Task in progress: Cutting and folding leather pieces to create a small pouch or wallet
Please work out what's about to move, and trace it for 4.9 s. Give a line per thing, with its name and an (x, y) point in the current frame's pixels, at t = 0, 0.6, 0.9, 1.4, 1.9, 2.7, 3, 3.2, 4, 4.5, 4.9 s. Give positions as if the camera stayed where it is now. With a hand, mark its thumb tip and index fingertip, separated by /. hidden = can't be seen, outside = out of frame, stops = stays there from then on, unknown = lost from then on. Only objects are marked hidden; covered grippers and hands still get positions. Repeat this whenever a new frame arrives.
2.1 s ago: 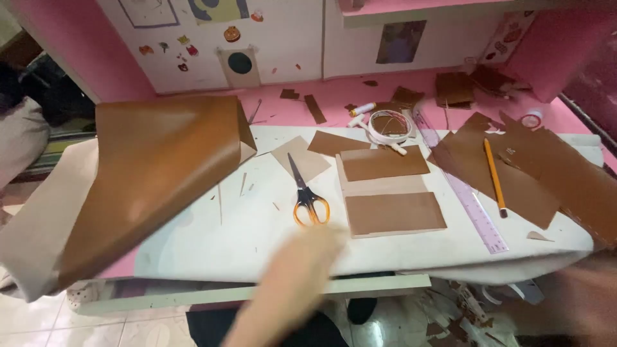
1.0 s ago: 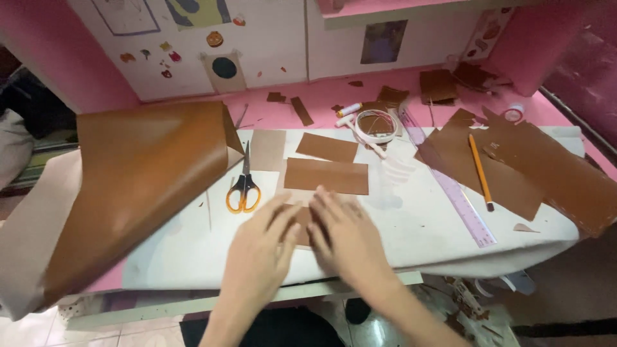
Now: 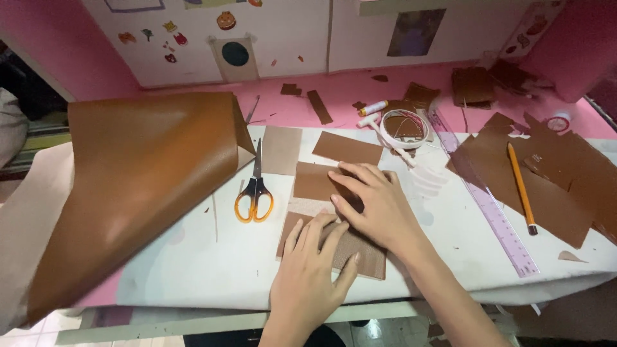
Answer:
leather panel with beige backing: (326, 208) (341, 232) (344, 253) (349, 233) (346, 231) (338, 233) (340, 234) (343, 230) (343, 221) stops
brown leather rectangle: (328, 183) (350, 198) (369, 222) (375, 222) (373, 221) (365, 216) stops
brown leather rectangle: (345, 249) (331, 278) (313, 271) (304, 213) (300, 207) (290, 208) (290, 207) (294, 204) (293, 197) (305, 219) (302, 219)
left hand: (355, 256)/(346, 226) (337, 264)/(341, 247) (317, 243)/(347, 233) (364, 240)/(352, 193) (357, 239)/(348, 192) (355, 235)/(343, 191) (357, 236)/(343, 193) (359, 236)/(344, 192) (358, 231)/(344, 189) (348, 267)/(346, 247) (353, 266)/(349, 254)
right hand: (335, 197)/(330, 177) (376, 209)/(357, 191) (394, 222)/(385, 204) (393, 231)/(389, 214) (385, 226)/(381, 202) (378, 211)/(373, 190) (412, 243)/(411, 237) (398, 242)/(401, 230) (399, 236)/(394, 222) (399, 249)/(392, 234) (385, 259)/(378, 250)

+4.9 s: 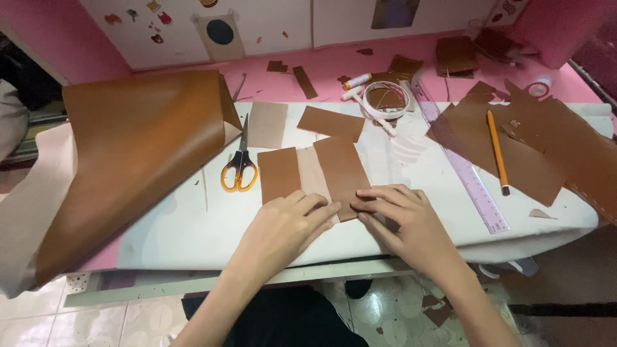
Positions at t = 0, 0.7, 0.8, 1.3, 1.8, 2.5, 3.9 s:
leather panel with beige backing: (313, 180) (313, 177) (316, 183) (308, 192) (312, 190) (307, 181) (315, 164)
brown leather rectangle: (344, 178) (344, 170) (346, 174) (340, 204) (357, 197) (321, 214) (325, 192)
brown leather rectangle: (281, 179) (281, 174) (282, 186) (282, 174) (294, 164) (300, 121) (327, 118)
left hand: (331, 224)/(329, 214) (332, 209)/(326, 207) (326, 227)/(324, 224) (299, 212)/(288, 239) (300, 218)/(298, 223) (289, 206)/(290, 198) (282, 205)/(283, 206)
right hand: (361, 216)/(356, 210) (361, 210)/(357, 210) (368, 208)/(361, 217) (328, 243)/(317, 245) (308, 218)/(315, 221) (308, 118)/(317, 114) (365, 175)/(367, 173)

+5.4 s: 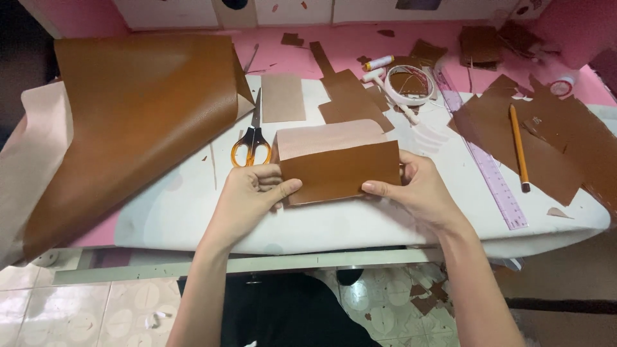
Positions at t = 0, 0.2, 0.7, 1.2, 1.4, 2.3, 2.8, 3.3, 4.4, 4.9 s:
leather panel with beige backing: (335, 144) (334, 143) (333, 142) (332, 142) (332, 142) (331, 144) (331, 144) (332, 143) (336, 146) (311, 178)
left hand: (300, 184)/(298, 185) (301, 183)/(298, 186) (303, 182)/(300, 183) (304, 184)/(302, 180) (302, 185)/(300, 182) (303, 189)/(301, 190) (302, 188)/(300, 188) (306, 186)/(305, 182) (339, 155)/(326, 148) (307, 159)/(316, 152)
right hand: (359, 188)/(363, 159) (361, 186)/(367, 159) (358, 187)/(366, 161) (363, 187)/(370, 162) (364, 187)/(371, 161) (382, 157)/(373, 166) (378, 156)/(368, 166) (377, 155)/(365, 161) (386, 151)/(375, 158) (386, 158)/(370, 155)

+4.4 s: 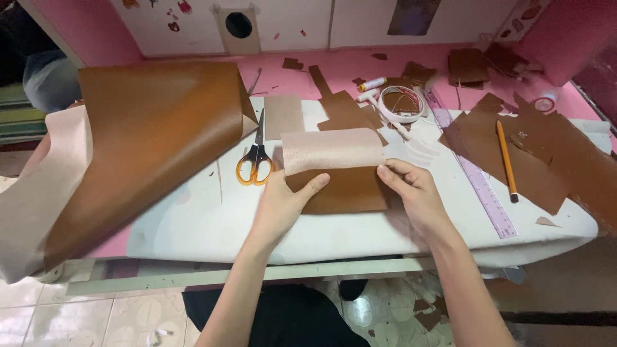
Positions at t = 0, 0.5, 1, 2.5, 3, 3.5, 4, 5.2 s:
orange-handled scissors: (256, 153) (256, 153) (256, 153) (251, 147) (252, 150) (371, 163) (439, 257) (401, 239)
leather panel with beige backing: (334, 161) (310, 190) (324, 230) (351, 212) (352, 226) (332, 236) (334, 231) (324, 233)
left hand: (335, 169)/(324, 163) (307, 173)/(314, 167) (264, 198)/(305, 203) (352, 181)/(350, 175) (356, 179)/(347, 169) (351, 182)/(345, 174) (356, 175)/(355, 174) (352, 176)/(352, 176)
right hand: (380, 165)/(370, 172) (379, 172)/(365, 168) (381, 204)/(355, 202) (259, 160)/(267, 163) (255, 165)/(260, 158) (376, 183)/(367, 155) (426, 275)/(425, 259) (389, 254)/(397, 252)

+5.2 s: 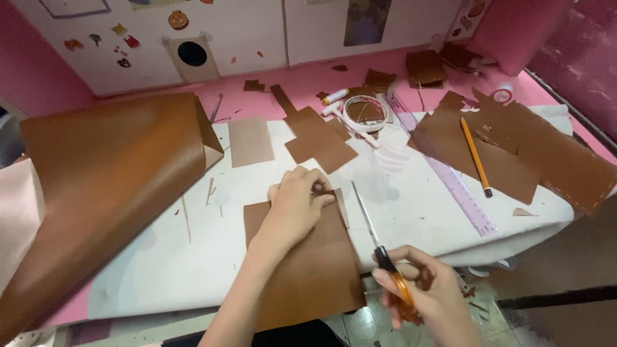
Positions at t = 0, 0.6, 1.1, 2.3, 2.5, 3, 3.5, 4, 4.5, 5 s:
orange-handled scissors: (384, 258) (385, 287) (398, 297) (372, 271) (371, 270) (433, 248) (441, 229) (413, 236) (386, 219) (384, 212)
leather panel with beige backing: (307, 260) (305, 260) (307, 259) (308, 261) (309, 259) (309, 259) (303, 131) (322, 217) (318, 220) (318, 220)
brown leather rectangle: hidden hidden hidden hidden hidden hidden (285, 135) (318, 248) stops
left hand: (327, 197)/(328, 197) (324, 192)/(320, 192) (323, 190)/(320, 190) (324, 192)/(322, 187) (324, 193)/(321, 186) (329, 194)/(331, 187) (314, 176)/(324, 178) (297, 266)/(301, 251) (258, 240)/(267, 225) (263, 246)/(271, 226)
right hand: (375, 275)/(383, 271) (380, 306)/(392, 298) (388, 312)/(397, 298) (365, 286)/(371, 284) (366, 284)/(375, 283) (416, 265)/(421, 252) (422, 241)/(428, 229) (397, 257)/(411, 233) (371, 236)/(388, 223) (370, 227)/(384, 214)

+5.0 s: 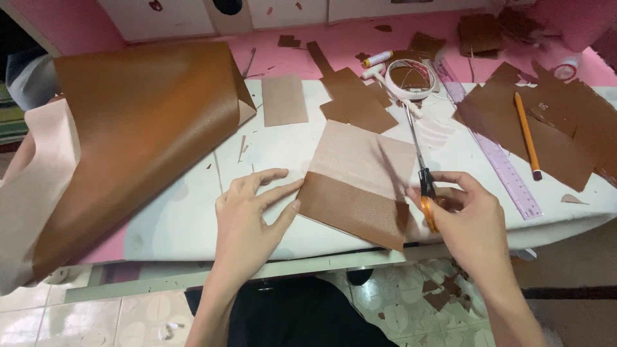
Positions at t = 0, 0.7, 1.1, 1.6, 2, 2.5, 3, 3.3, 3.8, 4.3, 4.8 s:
orange-handled scissors: (425, 179) (343, 187) (347, 189) (348, 188) (348, 186) (348, 187) (373, 216) (368, 231) (369, 242) (371, 267) (384, 248)
leather panel with beige backing: (357, 180) (357, 165) (359, 164) (359, 166) (358, 165) (357, 164) (361, 178) (361, 179) (362, 182) (364, 183) (359, 176)
brown leather rectangle: (351, 211) (341, 215) (344, 213) (348, 215) (345, 213) (345, 212) (349, 207) (348, 205) (350, 208) (360, 210) (364, 208)
left hand: (296, 202)/(304, 183) (291, 203)/(301, 192) (290, 207)/(303, 201) (301, 211)/(310, 198) (290, 200)/(296, 186) (295, 206)/(301, 188) (297, 206)/(303, 186) (297, 208)/(309, 179) (304, 215)/(331, 208) (337, 226)/(329, 212) (345, 226)/(343, 213)
right hand: (410, 193)/(424, 182) (368, 209)/(351, 184) (373, 207)/(354, 183) (372, 208)/(355, 183) (361, 208)/(353, 180) (356, 211)/(358, 183) (407, 233)/(388, 201) (406, 242)/(378, 211) (390, 257)/(372, 222) (388, 257)/(376, 251) (412, 234)/(392, 226)

